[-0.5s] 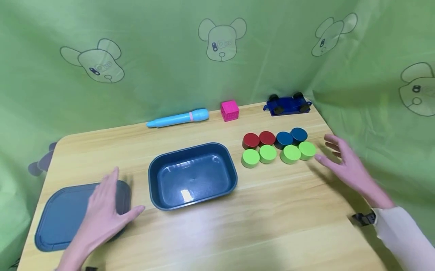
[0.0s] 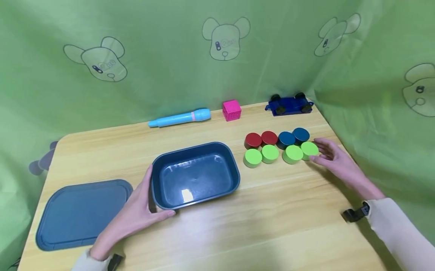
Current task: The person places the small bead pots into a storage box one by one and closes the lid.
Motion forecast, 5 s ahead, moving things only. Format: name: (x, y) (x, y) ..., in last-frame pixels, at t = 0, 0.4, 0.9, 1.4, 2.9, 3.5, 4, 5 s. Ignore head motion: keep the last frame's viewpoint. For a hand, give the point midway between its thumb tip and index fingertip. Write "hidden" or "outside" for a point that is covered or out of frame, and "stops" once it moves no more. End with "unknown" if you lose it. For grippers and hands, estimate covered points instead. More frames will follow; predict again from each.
green-lidded bead pot: (309, 151) (308, 150) (316, 145) (287, 141) (182, 171) (174, 171) (168, 169) (168, 169)
right hand: (322, 148) (318, 149) (325, 145) (298, 140) (195, 169) (189, 170) (189, 169) (246, 151)

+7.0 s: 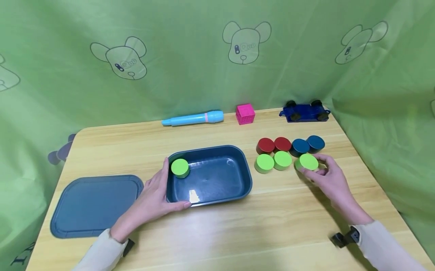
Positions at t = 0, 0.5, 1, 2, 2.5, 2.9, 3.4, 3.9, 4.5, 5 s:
green-lidded bead pot: (307, 163) (308, 158) (283, 155) (220, 163) (202, 167) (200, 166) stops
right hand: (316, 161) (316, 156) (293, 153) (230, 162) (213, 165) (213, 165) (218, 160) (240, 153) (274, 154) (293, 158)

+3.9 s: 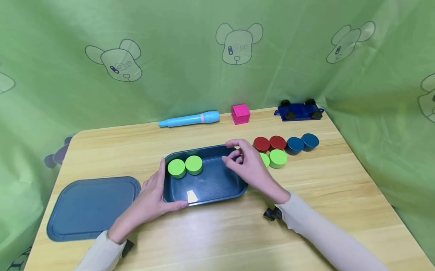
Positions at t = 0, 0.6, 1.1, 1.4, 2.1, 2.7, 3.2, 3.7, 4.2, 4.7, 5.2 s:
green-lidded bead pot: (278, 158) (278, 158) (278, 158) (278, 158) (278, 159) (284, 158) (272, 155) (247, 157) (221, 159) (212, 163) (211, 163)
right hand: (235, 152) (269, 152) (288, 156) (289, 157) (288, 158) (294, 157) (280, 154) (256, 156) (232, 158) (223, 163) (222, 162)

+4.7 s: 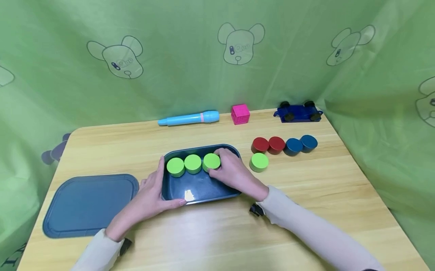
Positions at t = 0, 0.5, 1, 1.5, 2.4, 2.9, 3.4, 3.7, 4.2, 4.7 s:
green-lidded bead pot: (259, 162) (259, 162) (259, 162) (259, 162) (260, 161) (259, 163) (250, 155) (238, 159) (228, 168) (228, 164)
right hand: (222, 162) (221, 161) (223, 158) (237, 155) (270, 160) (267, 162) (259, 155) (246, 158) (237, 166) (241, 164)

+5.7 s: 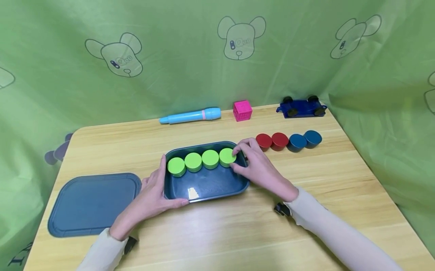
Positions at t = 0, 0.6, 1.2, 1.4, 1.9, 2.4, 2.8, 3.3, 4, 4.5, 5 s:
blue-lidded bead pot: (313, 139) (313, 139) (313, 139) (313, 139) (313, 139) (313, 139) (314, 138) (317, 138) (320, 140) (307, 143) (282, 149)
right hand: (243, 160) (260, 153) (292, 145) (303, 142) (318, 135) (325, 137) (321, 139) (324, 139) (328, 140) (313, 142) (289, 148)

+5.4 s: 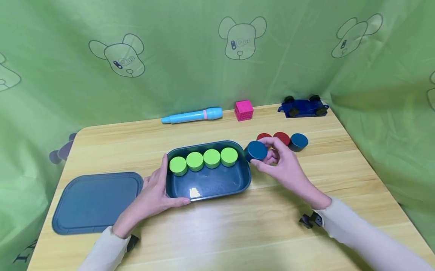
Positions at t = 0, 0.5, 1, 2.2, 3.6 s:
blue-lidded bead pot: (256, 152) (227, 162) (199, 178) (178, 183) (178, 183)
right hand: (266, 152) (237, 162) (210, 177) (194, 182) (240, 161)

